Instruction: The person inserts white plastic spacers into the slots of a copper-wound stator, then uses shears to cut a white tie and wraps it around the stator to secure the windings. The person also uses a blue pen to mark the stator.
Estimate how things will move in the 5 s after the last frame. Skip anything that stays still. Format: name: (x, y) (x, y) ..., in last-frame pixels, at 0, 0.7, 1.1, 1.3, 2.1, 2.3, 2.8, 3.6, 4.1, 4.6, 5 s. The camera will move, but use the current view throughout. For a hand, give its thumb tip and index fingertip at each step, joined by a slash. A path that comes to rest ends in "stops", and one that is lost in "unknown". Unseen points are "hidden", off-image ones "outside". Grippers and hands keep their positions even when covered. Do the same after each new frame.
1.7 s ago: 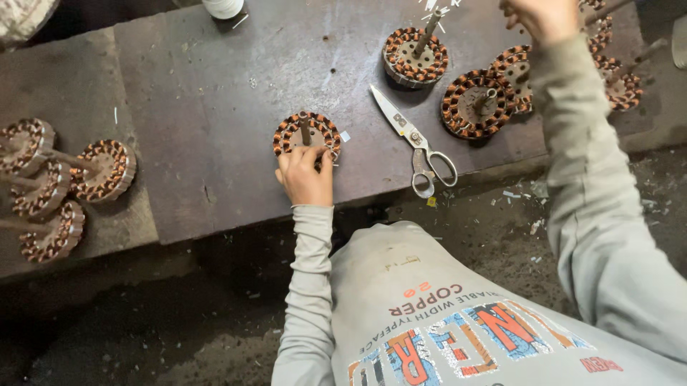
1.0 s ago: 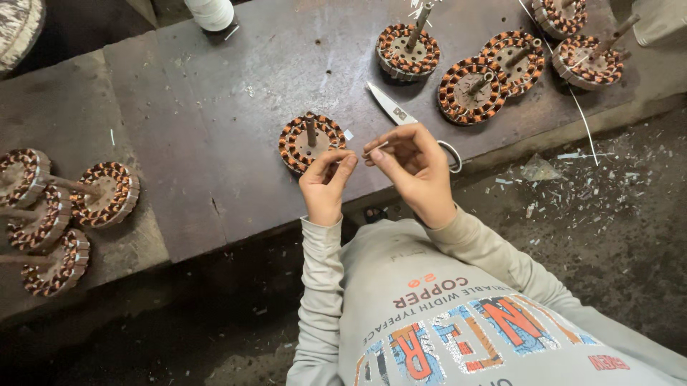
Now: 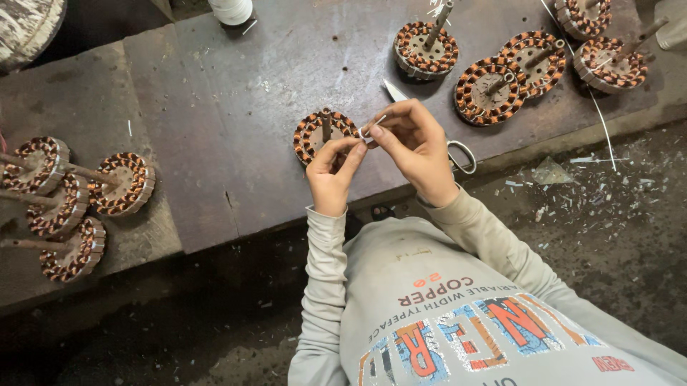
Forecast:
short white insulating sleeve: (376, 124) (376, 123) (377, 120) (373, 119) (366, 127) (368, 127) (379, 134) (374, 149) (368, 157) (382, 153) (376, 149)
left hand: (362, 149)/(359, 142) (364, 152)/(361, 144) (365, 154)/(362, 146) (367, 154)/(364, 147) (367, 156)/(363, 148) (365, 154)/(361, 147) (368, 152)/(359, 140) (361, 159)/(361, 151) (362, 164)/(358, 144) (357, 164)/(357, 155) (369, 165)/(364, 148)
right hand: (377, 132)/(383, 119) (377, 132)/(382, 119) (380, 129)/(381, 117) (378, 131)/(376, 120) (372, 136)/(371, 129) (372, 138)/(372, 129) (378, 140)/(384, 130) (372, 155)/(378, 148) (368, 165)/(373, 159) (368, 159)/(374, 152) (377, 147)/(384, 133)

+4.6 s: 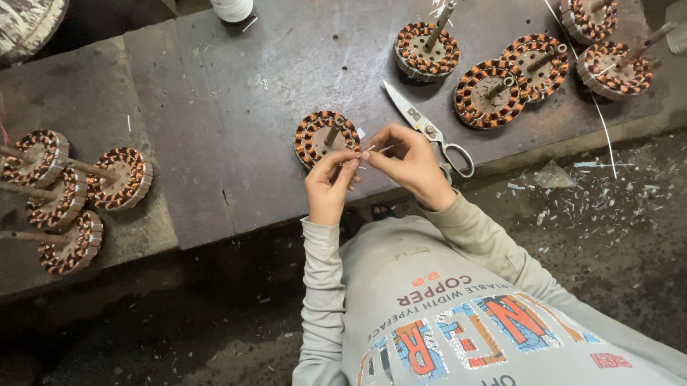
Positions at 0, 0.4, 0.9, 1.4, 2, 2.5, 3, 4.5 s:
copper-wound stator with shaft: (326, 142) (325, 143) (326, 144) (325, 142) (323, 142) (335, 130) (336, 121) (324, 131)
short white insulating sleeve: (380, 151) (374, 147) (368, 141) (359, 150) hidden hidden hidden hidden
left hand: (355, 162)/(355, 153) (367, 164)/(362, 146) (357, 156)/(355, 149) (352, 157)/(352, 149) (347, 148)/(346, 141) (329, 151)/(329, 144) (333, 153)/(330, 146) (369, 128)/(366, 123)
right hand: (366, 157)/(372, 150) (375, 145)/(382, 131) (371, 148)/(390, 126) (369, 148)/(374, 143) (363, 138)/(372, 132) (497, 34)/(501, 36) outside unknown

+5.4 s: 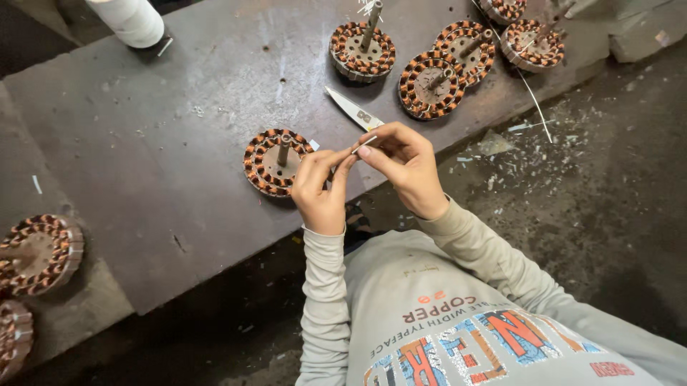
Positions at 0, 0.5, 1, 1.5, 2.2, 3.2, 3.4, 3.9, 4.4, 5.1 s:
copper-wound stator with shaft: (278, 162) (280, 165) (281, 165) (287, 163) (295, 165) (301, 162) (301, 162) (299, 166) (302, 166) (293, 165)
short white insulating sleeve: (365, 144) (365, 139) (368, 140) (370, 142) (366, 154) (358, 161) (343, 185) (332, 192) (332, 200) (322, 195)
left hand: (352, 157)/(346, 149) (351, 154)/(343, 145) (353, 154)/(346, 146) (356, 161)/(348, 151) (354, 165)/(347, 151) (346, 171)/(345, 164) (330, 188)/(319, 169) (339, 188)/(326, 179) (332, 193)/(326, 188) (358, 194)/(352, 186)
right hand: (367, 153)/(367, 139) (367, 148)/(369, 136) (368, 149)/(369, 137) (370, 152)/(367, 140) (364, 162)/(360, 154) (369, 144)/(374, 142) (373, 140)/(377, 143) (370, 141)/(373, 150) (384, 164)/(389, 168) (372, 193)/(372, 195)

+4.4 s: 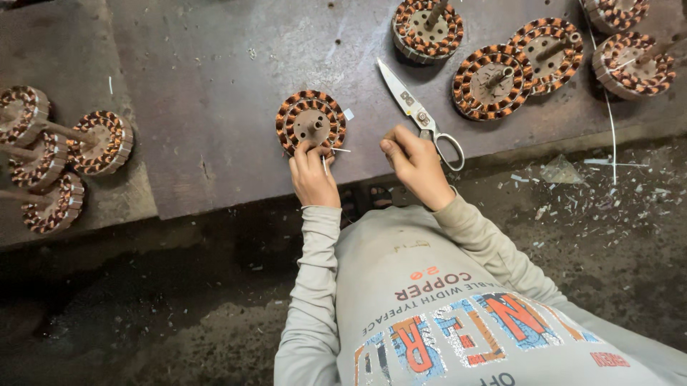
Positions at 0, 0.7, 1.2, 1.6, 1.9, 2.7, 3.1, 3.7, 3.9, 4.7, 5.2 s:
copper-wound stator with shaft: (311, 124) (303, 121) (303, 121) (304, 123) (303, 123) (303, 119) (301, 117) (306, 121) (306, 118) (298, 110) (298, 110)
short white insulating sleeve: (325, 164) (314, 155) (314, 155) (314, 155) (314, 155) (314, 155) (314, 155) (314, 155) (314, 155) (314, 155) hidden
left hand: (330, 159)/(325, 152) (349, 165)/(344, 155) (334, 165)/(327, 158) (337, 167)/(330, 160) (339, 170)/(332, 163) (337, 169)/(331, 163) (330, 179)/(304, 156) (287, 153)/(280, 139) (290, 152)/(280, 137) (326, 177)/(321, 169) (344, 177)/(346, 175)
right hand: (382, 143)/(386, 150) (357, 167)/(358, 169) (330, 151)/(329, 136) (328, 149)/(326, 137) (329, 147)/(325, 136) (329, 149)/(326, 134) (329, 148)/(327, 133) (332, 148)/(326, 134) (333, 148)/(328, 135) (335, 156)/(333, 143) (327, 147)/(327, 138)

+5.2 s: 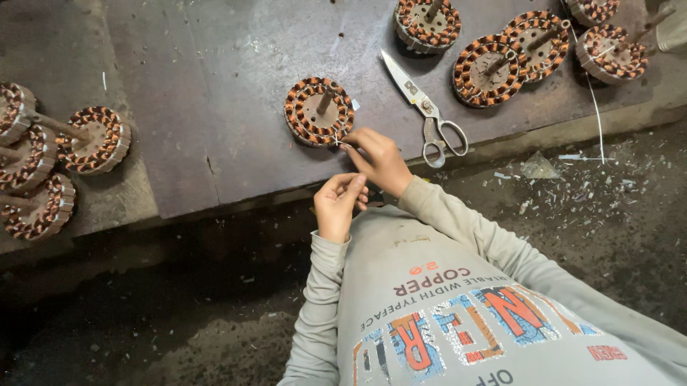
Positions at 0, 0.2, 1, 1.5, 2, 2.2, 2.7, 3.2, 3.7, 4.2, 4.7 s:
left hand: (361, 179)/(362, 178) (346, 175)/(340, 166) (335, 150)/(323, 146) (333, 151)/(322, 145) (329, 150)/(320, 141) (329, 151)/(320, 142) (327, 150)/(323, 144) (327, 148)/(325, 142) stops
right hand: (347, 148)/(348, 140) (347, 146)/(346, 136) (342, 149)/(338, 139) (343, 149)/(336, 137) (351, 155)/(335, 140) (351, 154)/(334, 139) (344, 149)/(334, 138) (336, 137)/(330, 124) (338, 136)/(335, 125) stops

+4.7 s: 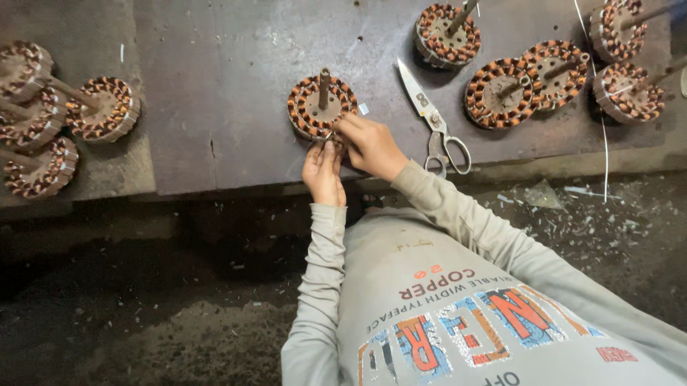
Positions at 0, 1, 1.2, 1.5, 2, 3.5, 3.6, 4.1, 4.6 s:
copper-wound stator with shaft: (322, 107) (316, 105) (319, 109) (317, 108) (319, 108) (316, 103) (316, 101) (324, 104) (353, 99)
left hand: (329, 146)/(325, 138) (325, 141)/(325, 137) (327, 145)/(326, 140) (327, 145)/(327, 143) (329, 144)/(327, 141) (281, 294)/(282, 295) (282, 298)/(282, 299) (277, 304)/(279, 302) (296, 242)/(299, 238)
right hand: (344, 138)/(338, 127) (342, 128)/(341, 120) (348, 130)/(347, 123) (347, 135)/(349, 127) (343, 134)/(346, 126) (336, 132)/(334, 120) (339, 132)/(336, 120) (345, 135)/(343, 123) (370, 147)/(370, 151)

